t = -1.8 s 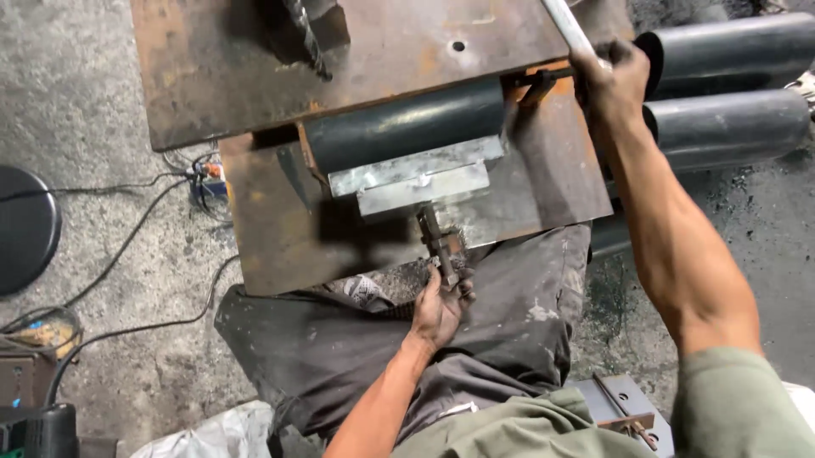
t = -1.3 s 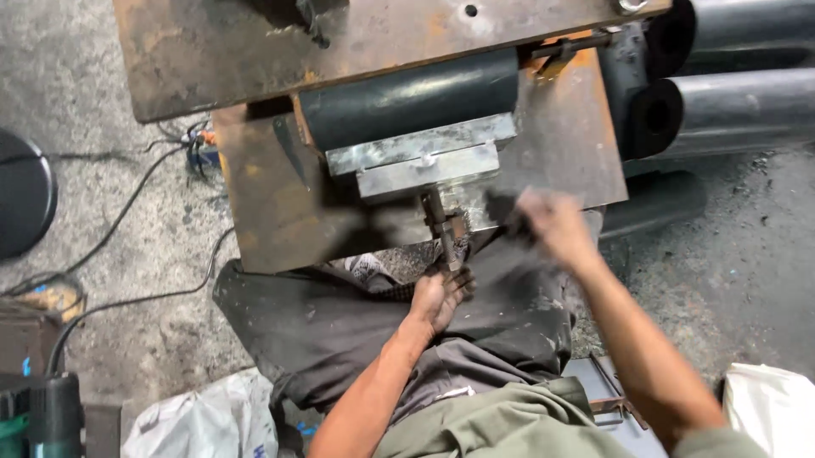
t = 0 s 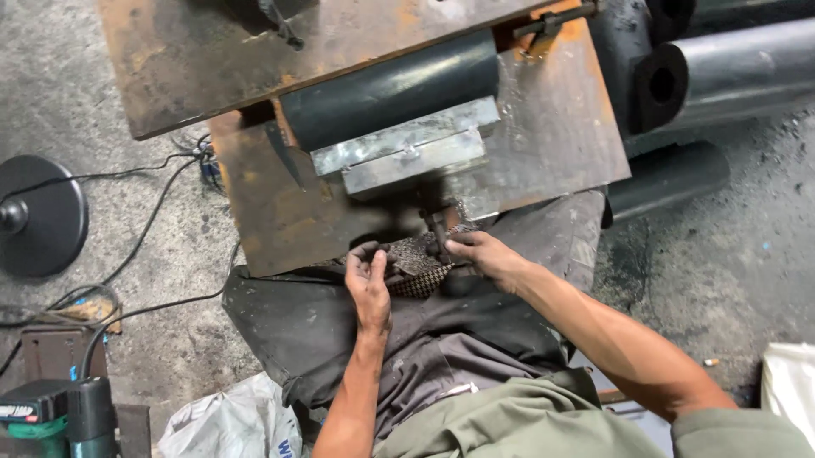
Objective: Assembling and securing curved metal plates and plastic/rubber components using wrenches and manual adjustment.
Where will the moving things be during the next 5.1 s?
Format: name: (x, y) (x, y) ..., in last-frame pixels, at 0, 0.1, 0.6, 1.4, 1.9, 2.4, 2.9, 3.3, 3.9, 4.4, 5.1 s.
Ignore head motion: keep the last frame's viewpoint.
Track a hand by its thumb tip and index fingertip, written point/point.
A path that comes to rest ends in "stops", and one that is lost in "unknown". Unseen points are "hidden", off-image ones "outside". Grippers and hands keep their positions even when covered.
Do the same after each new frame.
galvanized steel clamping block: (409, 149) (409, 149) (410, 136) (406, 157) (398, 159) (396, 153) (501, 181) outside hidden hidden hidden
black rubber D-shaped block with drilled holes: (391, 92) (391, 92) (391, 92) (391, 92) (391, 92) (391, 92) (391, 92) (391, 92) (391, 92) (386, 87) (517, 139)
dark threaded clamp bolt: (439, 233) (442, 227) (438, 216) (435, 218) (433, 228) (434, 230) (440, 239) (444, 246) (444, 231) stops
left hand: (382, 252)/(379, 244) (368, 239)/(363, 230) (382, 119)/(373, 106) (320, 178)/(333, 179) (335, 178)/(347, 180) (348, 172)/(349, 161) (442, 184)/(411, 169) (414, 7)/(407, 1) unknown
right hand: (447, 239)/(439, 246) (441, 248)/(440, 246) (431, 247)/(436, 246) (433, 245)/(438, 244) (437, 239)/(433, 248) (438, 237)/(432, 239) (435, 255)/(429, 256) (438, 256)/(434, 259) (453, 230)/(455, 223) (455, 66)/(472, 55) (569, 186)/(593, 166)

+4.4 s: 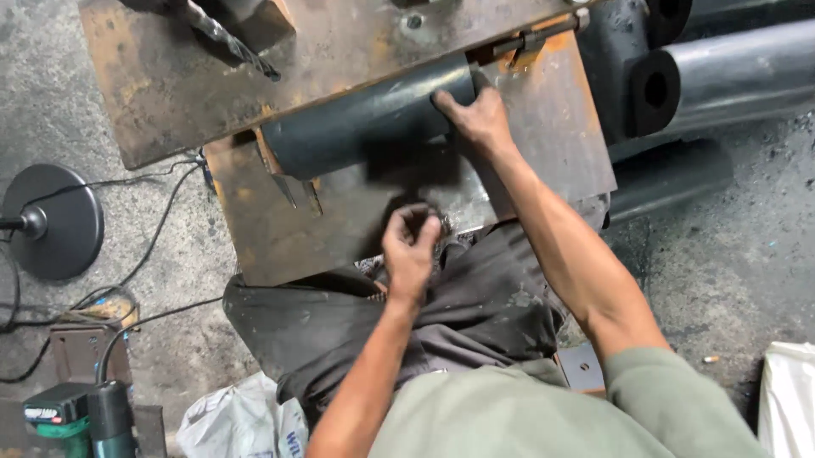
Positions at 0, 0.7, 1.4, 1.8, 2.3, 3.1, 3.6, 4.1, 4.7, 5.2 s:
black rubber D-shaped block with drilled holes: (372, 120) (501, 174) (546, 218) (589, 264) (574, 214) (543, 193) (540, 200) (545, 208) (568, 189) (566, 178)
left hand: (433, 217)/(426, 207) (411, 194)/(365, 159) (597, 285)/(573, 211) (652, 376)/(696, 308) (489, 192)/(478, 156) (458, 191)/(448, 167) (468, 209)/(461, 171) (477, 222)/(470, 177) (489, 206)/(471, 187) (491, 209)/(450, 180)
right hand: (440, 96)/(460, 80) (555, 220)/(581, 197) (553, 295)/(553, 285) (549, 319)/(555, 292) (613, 279)/(625, 251) (445, 215)/(459, 154) (642, 257)/(637, 252) (635, 278)/(624, 269) (704, 205)/(655, 212) (694, 202)/(654, 199)

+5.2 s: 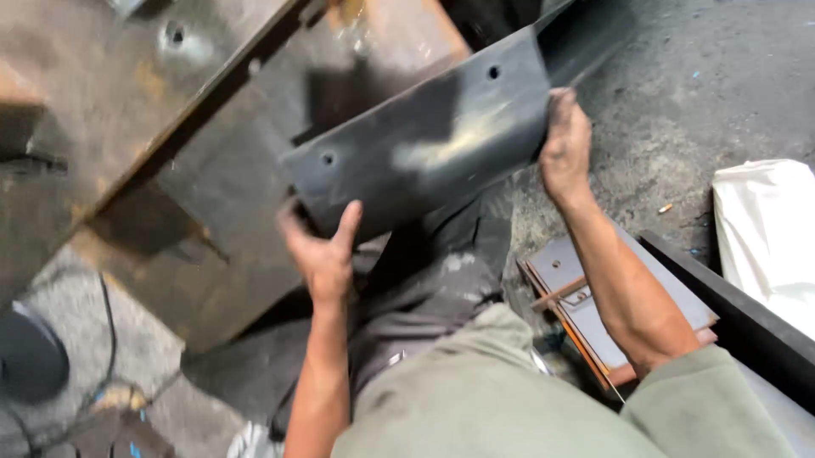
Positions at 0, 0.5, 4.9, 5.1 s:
black rubber D-shaped block with drilled holes: (420, 137) (386, 146) (455, 175) (454, 171)
rusty pin jig with handle: (564, 293) (599, 277) (429, 148) (434, 139)
left hand: (354, 210)/(303, 193) (611, 157)/(572, 148) (398, 245)/(360, 219) (396, 246)/(357, 219)
right hand: (567, 100)/(535, 107) (608, 264)/(611, 255) (404, 147)/(394, 131) (400, 155)/(411, 132)

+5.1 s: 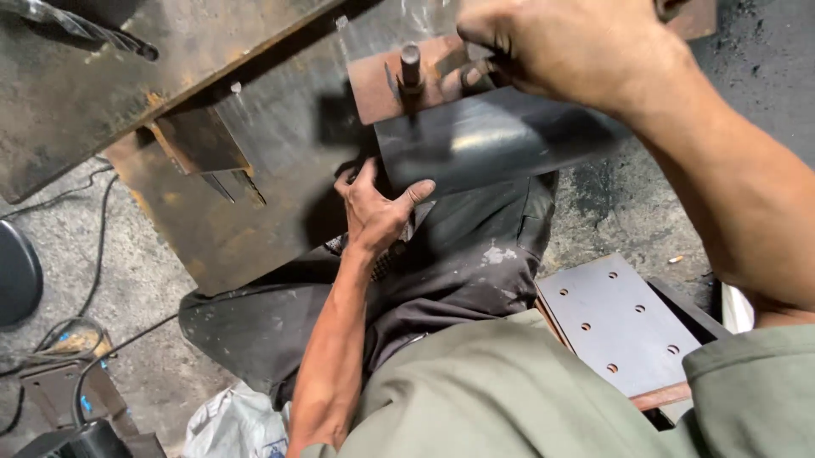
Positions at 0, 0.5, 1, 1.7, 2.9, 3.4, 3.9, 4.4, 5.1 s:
black rubber D-shaped block with drilled holes: (499, 134) (483, 133) (474, 154) (502, 163) (502, 163) (502, 163) (512, 174) (477, 121) (454, 165)
rusty pin jig with handle: (528, 53) (515, 55) (510, 79) (520, 82) (487, 108) (489, 132) (481, 131) (484, 149) (457, 109)
left hand: (433, 189)/(394, 160) (433, 187)/(384, 164) (365, 110)/(344, 87) (356, 67)/(371, 62) (362, 98)/(362, 108) (360, 113)/(351, 109) (511, 197)/(489, 162) (511, 224)/(485, 223) (400, 155)/(343, 128)
right hand: (484, 69)/(505, 42) (480, 80)/(464, 56) (456, 110)/(488, 87) (623, 18)/(631, 13) (579, 46)/(584, 11) (584, 19)/(588, 12) (434, 166)/(444, 138) (441, 189)/(477, 178) (400, 123)/(431, 115)

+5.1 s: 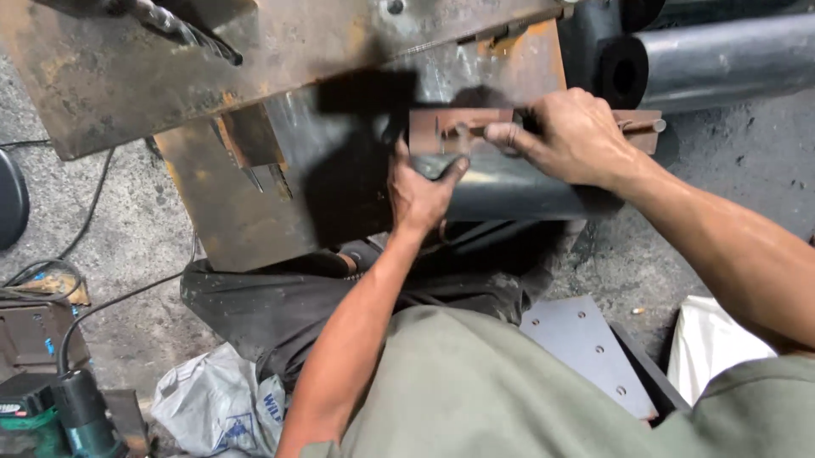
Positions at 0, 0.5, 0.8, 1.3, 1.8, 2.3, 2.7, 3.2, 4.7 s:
black rubber D-shaped block with drilled holes: (516, 184) (525, 181) (526, 175) (533, 193) (517, 110) (505, 96) (501, 109) (487, 88) (489, 147)
rusty pin jig with handle: (532, 132) (536, 134) (541, 139) (541, 135) (536, 91) (542, 51) (546, 63) (537, 36) (573, 132)
left hand: (465, 164)/(412, 127) (495, 202)/(491, 172) (569, 197)/(553, 141) (541, 218)/(524, 157) (516, 197)/(525, 152) (513, 177)/(531, 145) (495, 173)/(517, 147) (490, 156)/(525, 140) (699, 145)/(597, 158)
right hand: (487, 137)/(510, 133) (622, 135)/(640, 120) (572, 143)/(589, 125) (489, 139)/(515, 128) (488, 85)/(490, 106) (492, 27)/(517, 70) (496, 46)/(533, 93) (575, 90)/(592, 84) (492, 113)/(613, 119)

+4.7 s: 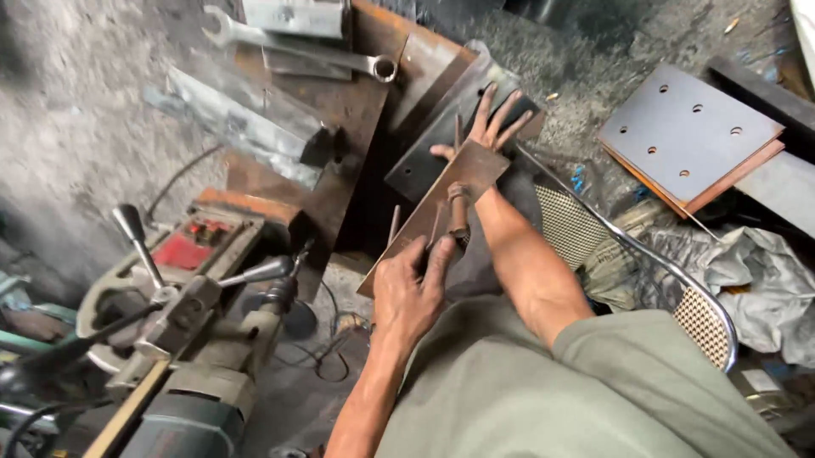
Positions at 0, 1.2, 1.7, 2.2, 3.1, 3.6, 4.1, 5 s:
black rubber D-shaped block with drilled holes: (458, 134) (417, 74) stops
rusty pin jig with handle: (433, 216) (429, 246) (795, 133) (702, 127) (695, 133) stops
white measuring tape strip: (700, 225) (700, 225) (700, 225) (706, 203) (716, 164) (774, 205) (566, 171) (441, 134)
left hand: (447, 246)/(432, 254) (444, 294)/(432, 280) (811, 166)/(786, 152) (644, 136)/(630, 118) (516, 179)/(516, 173) (526, 191)/(524, 185) (489, 197)/(492, 178) (400, 160)/(414, 157)
right hand: (428, 149)/(494, 87) (504, 213)/(491, 177) (806, 175)/(806, 155) (702, 127)/(706, 122) (702, 181)/(711, 191) (750, 200)/(743, 195) (719, 94)/(702, 75) outside

